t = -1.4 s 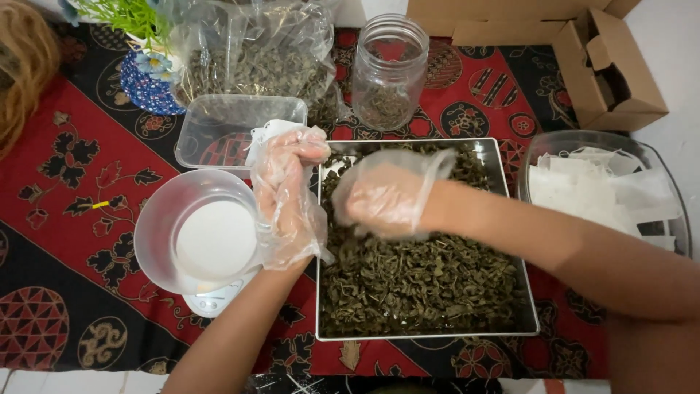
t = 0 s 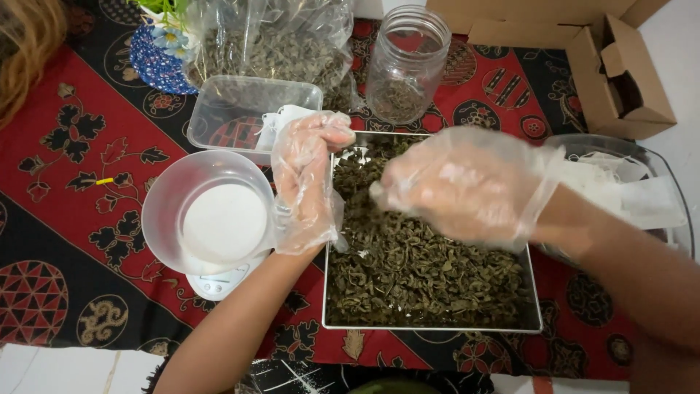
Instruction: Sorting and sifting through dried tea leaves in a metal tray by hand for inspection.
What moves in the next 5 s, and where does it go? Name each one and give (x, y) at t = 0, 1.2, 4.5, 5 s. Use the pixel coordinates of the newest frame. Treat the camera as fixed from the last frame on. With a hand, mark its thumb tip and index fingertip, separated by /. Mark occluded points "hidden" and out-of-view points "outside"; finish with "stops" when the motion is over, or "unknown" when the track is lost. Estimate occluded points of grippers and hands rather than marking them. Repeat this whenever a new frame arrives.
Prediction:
dried green tea leaves: (424, 250) (425, 213) (436, 242) (436, 239)
left hand: (316, 147)/(345, 140) (324, 140)/(350, 146) (425, 228)/(437, 198) (406, 259)/(432, 225)
right hand: (428, 170)/(404, 192) (380, 197)/(359, 198) (453, 224)/(451, 222) (491, 247)/(476, 224)

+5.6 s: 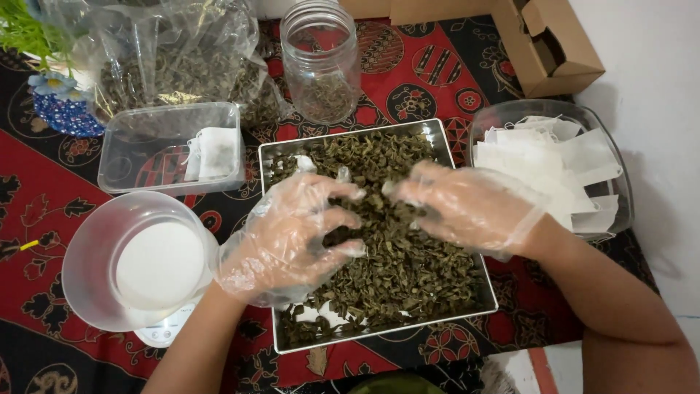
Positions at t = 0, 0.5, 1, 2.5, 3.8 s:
left hand: (362, 245)/(356, 224) (364, 248)/(355, 222) (361, 238)/(353, 212) (350, 246)/(351, 226) (348, 247)/(350, 227)
right hand: (420, 216)/(392, 198) (404, 208)/(386, 184) (398, 208)/(375, 197) (449, 198)/(417, 182) (435, 210)/(415, 220)

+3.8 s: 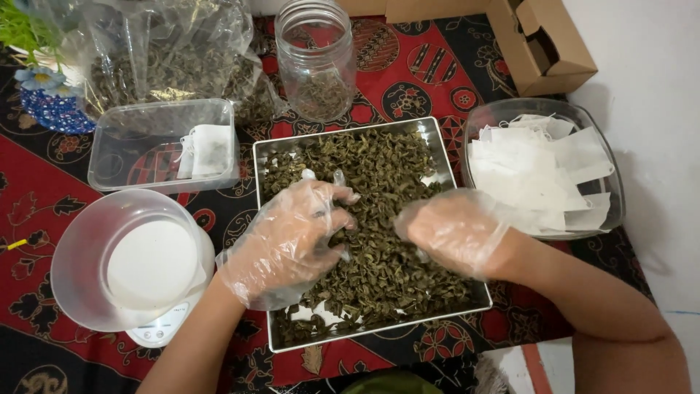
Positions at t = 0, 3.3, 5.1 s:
left hand: (344, 244)/(346, 224) (339, 212)/(340, 192) (336, 199)/(338, 192)
right hand: (431, 208)/(411, 217) (425, 227)/(398, 211) (399, 210)/(391, 215)

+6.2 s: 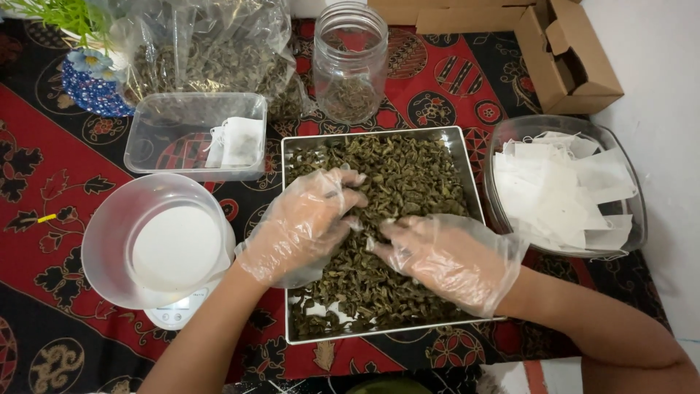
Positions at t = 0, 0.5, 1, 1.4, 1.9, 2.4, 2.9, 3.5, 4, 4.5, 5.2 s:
dried green tea leaves: (385, 235) (388, 239) (389, 238) (390, 238) (389, 238) (390, 241) (394, 240) (394, 241) stops
left hand: (341, 207)/(354, 200) (349, 214)/(355, 210) (349, 212)/(357, 210) (350, 213)/(352, 216) (355, 197)/(363, 168) (361, 210)/(358, 205) (346, 173)/(348, 178) (334, 173)/(334, 179) (328, 173)/(328, 174) (311, 160)/(321, 159) (318, 159)/(322, 160)
right hand: (468, 280)/(391, 264) (419, 234)/(402, 234) (419, 222)/(409, 210) (426, 216)/(408, 200) (437, 220)/(416, 196) (384, 213)/(370, 218) (410, 180)/(423, 195) (390, 127)/(408, 137) (369, 129)/(377, 148) (391, 174)/(412, 183) (362, 171)/(368, 176)

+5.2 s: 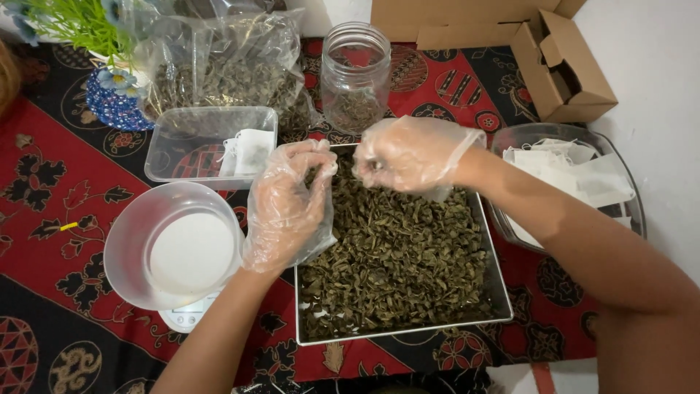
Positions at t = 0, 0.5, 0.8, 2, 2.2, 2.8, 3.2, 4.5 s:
left hand: (326, 164)/(330, 164) (351, 177)/(349, 184) (350, 179)/(342, 190) (295, 152)/(311, 141) (278, 152)/(299, 139) (270, 156)/(291, 144) (281, 154)/(296, 144) (292, 157)/(305, 145)
right hand: (368, 175)/(373, 180) (366, 176)/(368, 175) (359, 172)/(356, 171) (372, 201)/(362, 199) (388, 182)/(377, 186) (335, 197)/(332, 179) (381, 196)/(373, 196) (388, 202)/(377, 201)

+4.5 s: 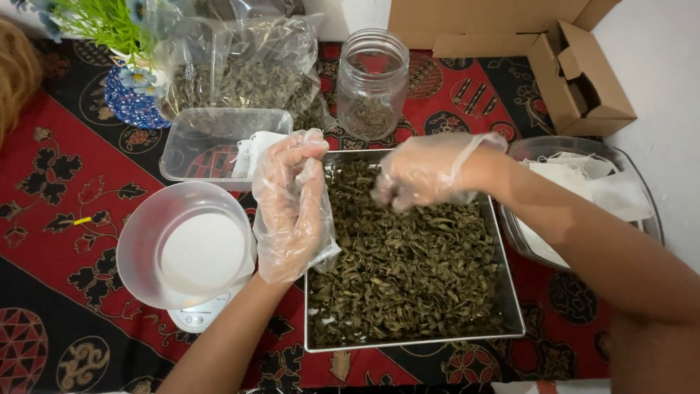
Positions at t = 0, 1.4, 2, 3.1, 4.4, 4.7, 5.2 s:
small dried tea stem: hidden (371, 174) (382, 189) (375, 194) (366, 187) (364, 184) (346, 179)
left hand: (309, 163)/(323, 152) (331, 166)/(342, 158) (369, 191)/(366, 199) (369, 201)/(370, 200) (353, 189)/(361, 198) (354, 187)/(360, 195) (346, 185)/(348, 187)
right hand: (402, 211)/(391, 209) (368, 180)/(369, 185) (401, 186)/(403, 194) (388, 186)/(386, 189) (382, 180)/(378, 189) (375, 179)/(368, 182) (362, 166)/(365, 174)

